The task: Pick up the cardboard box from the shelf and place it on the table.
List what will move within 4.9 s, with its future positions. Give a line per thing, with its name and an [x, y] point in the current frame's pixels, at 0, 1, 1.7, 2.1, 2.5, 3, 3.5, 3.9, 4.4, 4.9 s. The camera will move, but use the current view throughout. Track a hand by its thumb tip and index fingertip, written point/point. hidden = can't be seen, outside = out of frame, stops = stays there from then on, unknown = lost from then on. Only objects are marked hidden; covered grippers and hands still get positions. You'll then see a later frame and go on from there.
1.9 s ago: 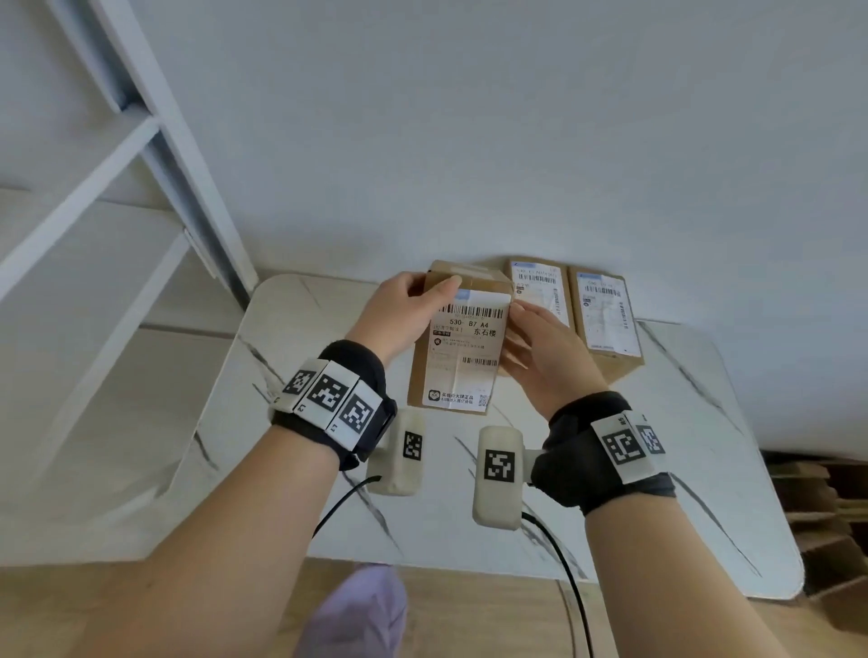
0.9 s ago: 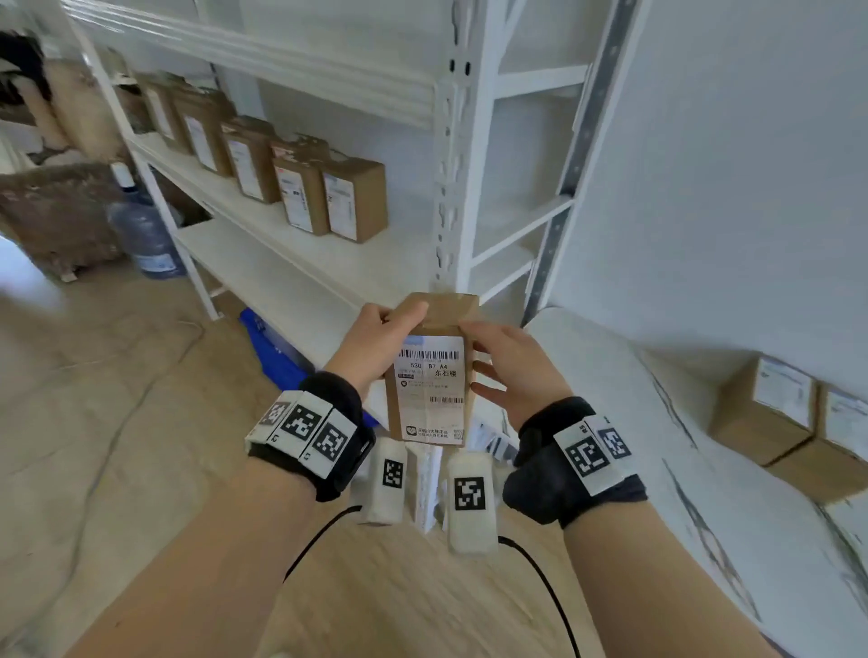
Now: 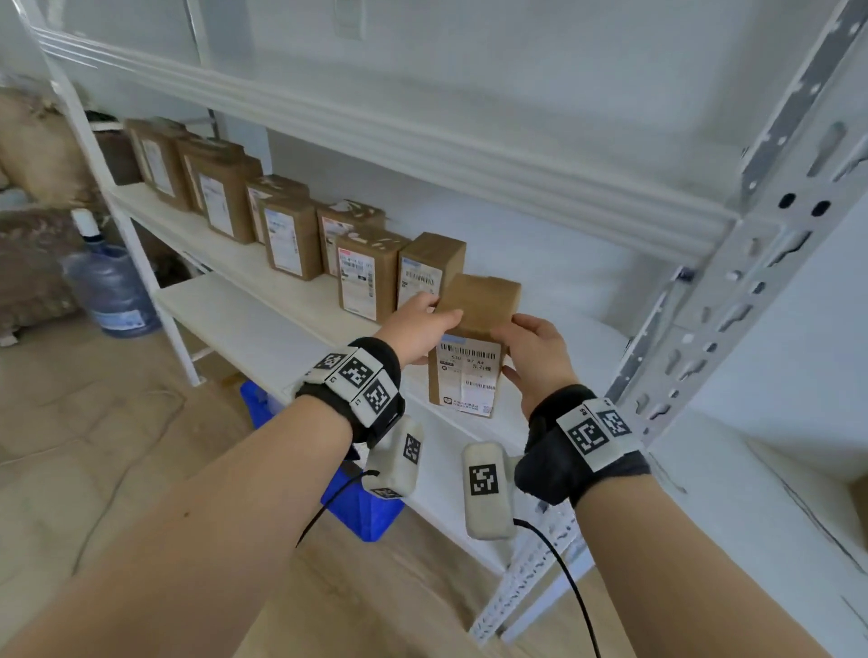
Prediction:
small cardboard box with white label: [471, 346] [459, 312] [464, 324] stops
left hand: [466, 307]/[448, 297] [458, 279]/[454, 279] [505, 294]/[510, 261] [563, 370]/[571, 355] [723, 461]/[731, 437] outside/[863, 510] outside outside outside outside
right hand: [494, 328]/[506, 316] [483, 300]/[489, 293] [516, 294]/[526, 268] [597, 375]/[583, 365] [807, 503]/[793, 479] outside outside outside outside outside

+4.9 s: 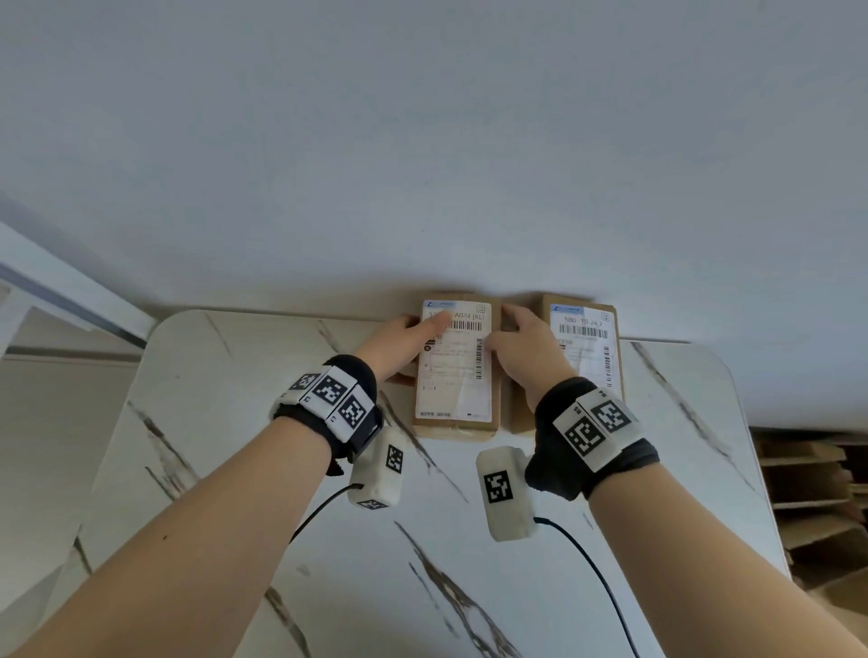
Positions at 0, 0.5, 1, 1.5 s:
small cardboard box with creased label: [457, 364] [435, 372] [388, 437] outside
left hand: [449, 310]/[439, 328] [404, 309]/[420, 325] [355, 389]/[354, 372] outside
right hand: [485, 334]/[492, 304] [450, 338]/[458, 315] [405, 415]/[412, 378] outside

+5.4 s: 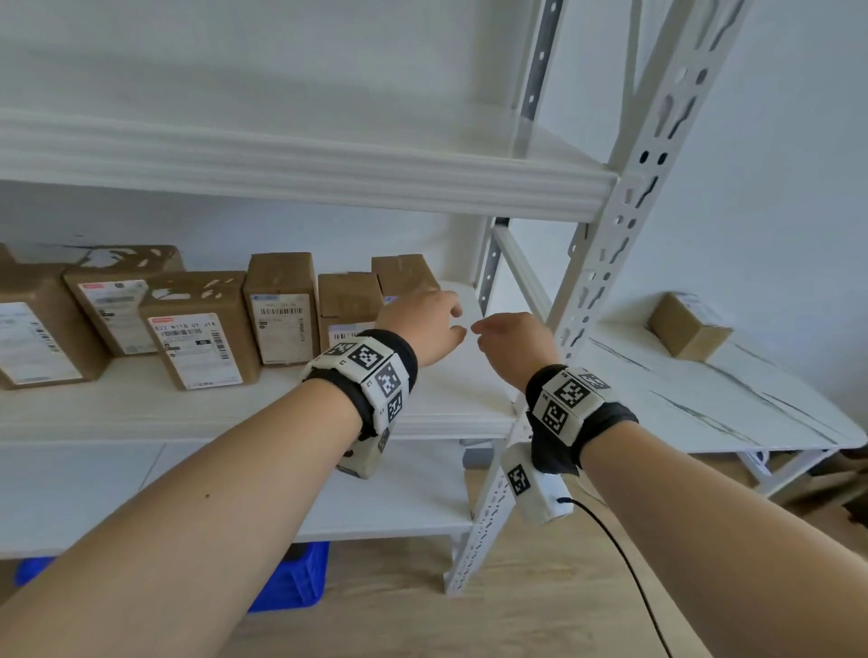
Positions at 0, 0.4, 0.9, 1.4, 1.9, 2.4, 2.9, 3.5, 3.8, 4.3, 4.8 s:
small taped cardboard box with blue-marked label: [689, 326] [689, 326] [689, 326] [689, 326] [689, 326] [685, 328] [674, 332] [678, 322] [689, 338] [737, 450] [609, 438]
left hand: [465, 324]/[461, 311] [574, 350]/[567, 346] [797, 394]/[778, 376] [757, 376]/[735, 348] [709, 318]/[683, 306] [701, 299]/[669, 298] [686, 302]/[660, 300] [695, 281]/[669, 299] [704, 300]/[670, 317] [731, 410]/[675, 427] [599, 412]/[562, 411]
right hand: [490, 334]/[471, 326] [595, 353]/[574, 356] [854, 402]/[826, 393] [830, 381]/[807, 371] [765, 338]/[747, 334] [742, 307]/[727, 306] [701, 307]/[691, 308] [695, 299]/[682, 296] [708, 317]/[686, 308] [788, 422]/[690, 392] [597, 400]/[553, 356]

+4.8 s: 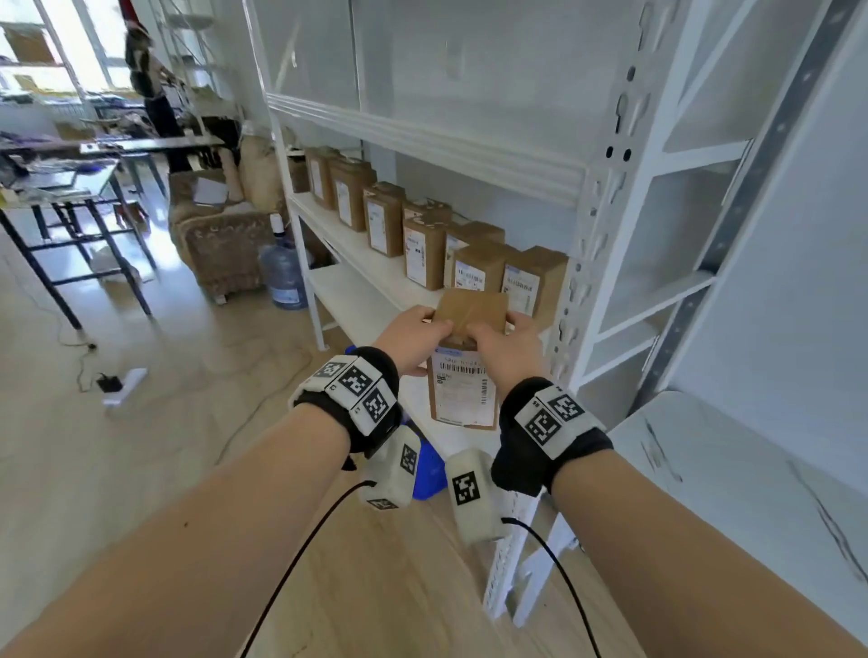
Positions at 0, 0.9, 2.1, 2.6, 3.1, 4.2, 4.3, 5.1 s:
small cardboard box with white label: [479, 269] [479, 269] [488, 278] [483, 280] [475, 260] [466, 260] [462, 258] [456, 224]
small cardboard box with creased label: [533, 285] [533, 285] [533, 285] [525, 287] [517, 292] [527, 273] stops
small taped cardboard box with blue-marked label: [467, 360] [530, 321] [565, 302] [556, 304] [571, 301] stops
narrow cardboard box with blue-marked label: [471, 239] [471, 239] [471, 239] [471, 239] [471, 239] [454, 252] [449, 243] [449, 243]
left hand: [455, 321]/[452, 319] [509, 292]/[525, 286] [511, 284]/[547, 248] [504, 293]/[548, 253] [484, 253]/[520, 224] [445, 243]/[471, 208] [442, 229]/[462, 198] [411, 220]/[442, 195]
right hand: [471, 324]/[502, 307] [533, 309]/[575, 293] [561, 273]/[592, 277] [550, 277]/[581, 279] [520, 233]/[535, 252] [456, 247]/[487, 229] [450, 239]/[481, 219] [419, 234]/[447, 210]

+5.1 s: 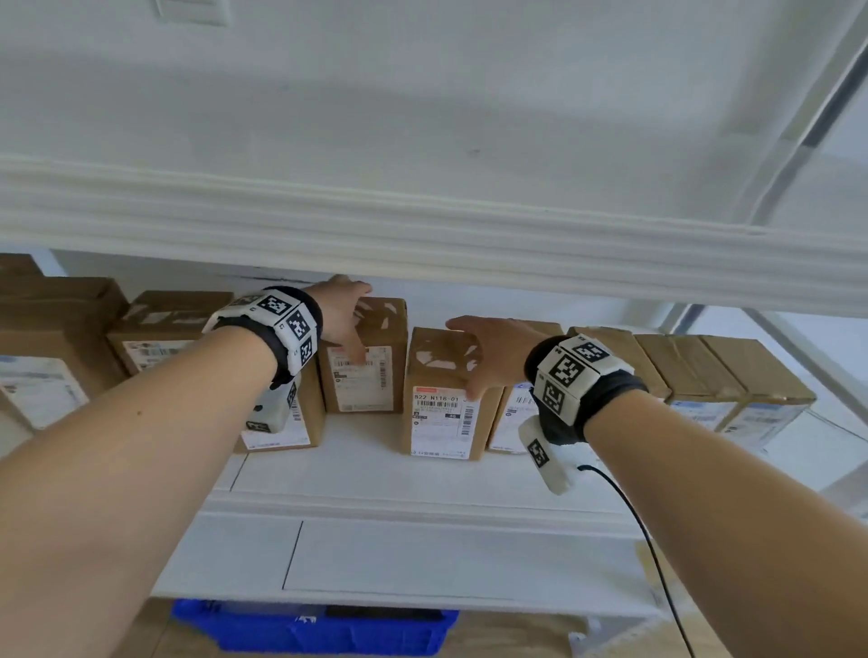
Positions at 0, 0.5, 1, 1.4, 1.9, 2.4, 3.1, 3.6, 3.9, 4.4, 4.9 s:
cardboard box with red-marked label and scuffed top: [448, 393] [444, 388] [410, 411] [410, 411] [410, 411] [410, 411] hidden hidden hidden hidden hidden
cardboard box with red-marked label and torn top: [366, 355] [362, 379] [357, 379] [353, 390] [368, 377] [370, 400] [370, 400] [370, 400] hidden hidden hidden
small cardboard box with pale blue-marked label: [285, 407] [285, 407] [285, 407] [268, 386] [281, 378] [283, 378] [275, 395] [275, 395] [275, 395] [275, 395] hidden
short cardboard box with red-marked label: [163, 332] [163, 332] [163, 332] [163, 332] [163, 332] [163, 332] [176, 352] [190, 361] [175, 372] [161, 400] [161, 400]
larger cardboard box with blue-marked label: [54, 353] [54, 353] [54, 353] [54, 353] [54, 353] [54, 353] [78, 378] [99, 368] [93, 367] [77, 361] [59, 379]
left hand: [366, 366]/[367, 284] [361, 383]/[376, 313] [348, 329]/[343, 269] [250, 392]/[271, 307] [266, 381]/[289, 306] [269, 376]/[291, 295] [89, 364]/[103, 288] [48, 362]/[98, 269] [45, 366]/[97, 270] [37, 339]/[70, 259] outside
right hand: [466, 397]/[450, 319] [472, 387]/[451, 317] [388, 339]/[395, 282] [297, 369]/[302, 301] [339, 382]/[340, 319] [313, 350]/[332, 300] [162, 320]/[188, 303] [135, 360]/[163, 287] [119, 374]/[156, 310] [114, 321]/[140, 276] outside

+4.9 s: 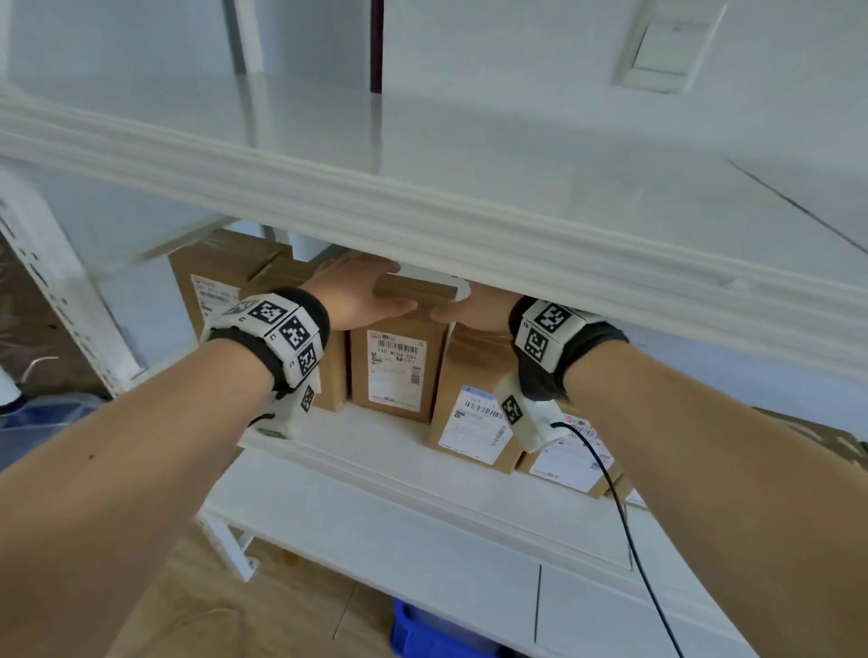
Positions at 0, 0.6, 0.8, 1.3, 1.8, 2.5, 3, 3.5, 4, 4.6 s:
larger cardboard box with blue-marked label: [481, 403] [481, 403] [481, 403] [481, 403] [482, 395] [488, 390] [488, 381] stops
larger cardboard box with white barcode label: [400, 350] [397, 351] [396, 360] [392, 371] [404, 370] [402, 374] [396, 371] [376, 378] stops
larger cardboard box with yellow-marked label: [309, 339] [310, 338] [313, 339] [302, 349] [307, 357] [307, 357] [312, 351] [299, 329] [286, 336] [294, 338]
larger cardboard box with red-marked label: [217, 278] [217, 278] [217, 278] [217, 278] [217, 278] [217, 278] [217, 278] [225, 307] [223, 307] [219, 322]
left hand: [419, 308]/[399, 277] [331, 343]/[344, 276] [331, 341]/[341, 277] [320, 353]/[348, 291] [357, 301]/[382, 289] [400, 372]/[435, 296] [331, 344]/[361, 273] [217, 311]/[258, 241] [200, 313]/[249, 239] [203, 325]/[248, 252]
right hand: [433, 313]/[441, 300] [389, 329]/[398, 293] [383, 346]/[397, 293] [386, 360]/[396, 276] [456, 383]/[458, 296] [469, 396]/[482, 332] [355, 305]/[373, 291] [268, 321]/[300, 262] [253, 328]/[294, 269] [269, 332]/[295, 266]

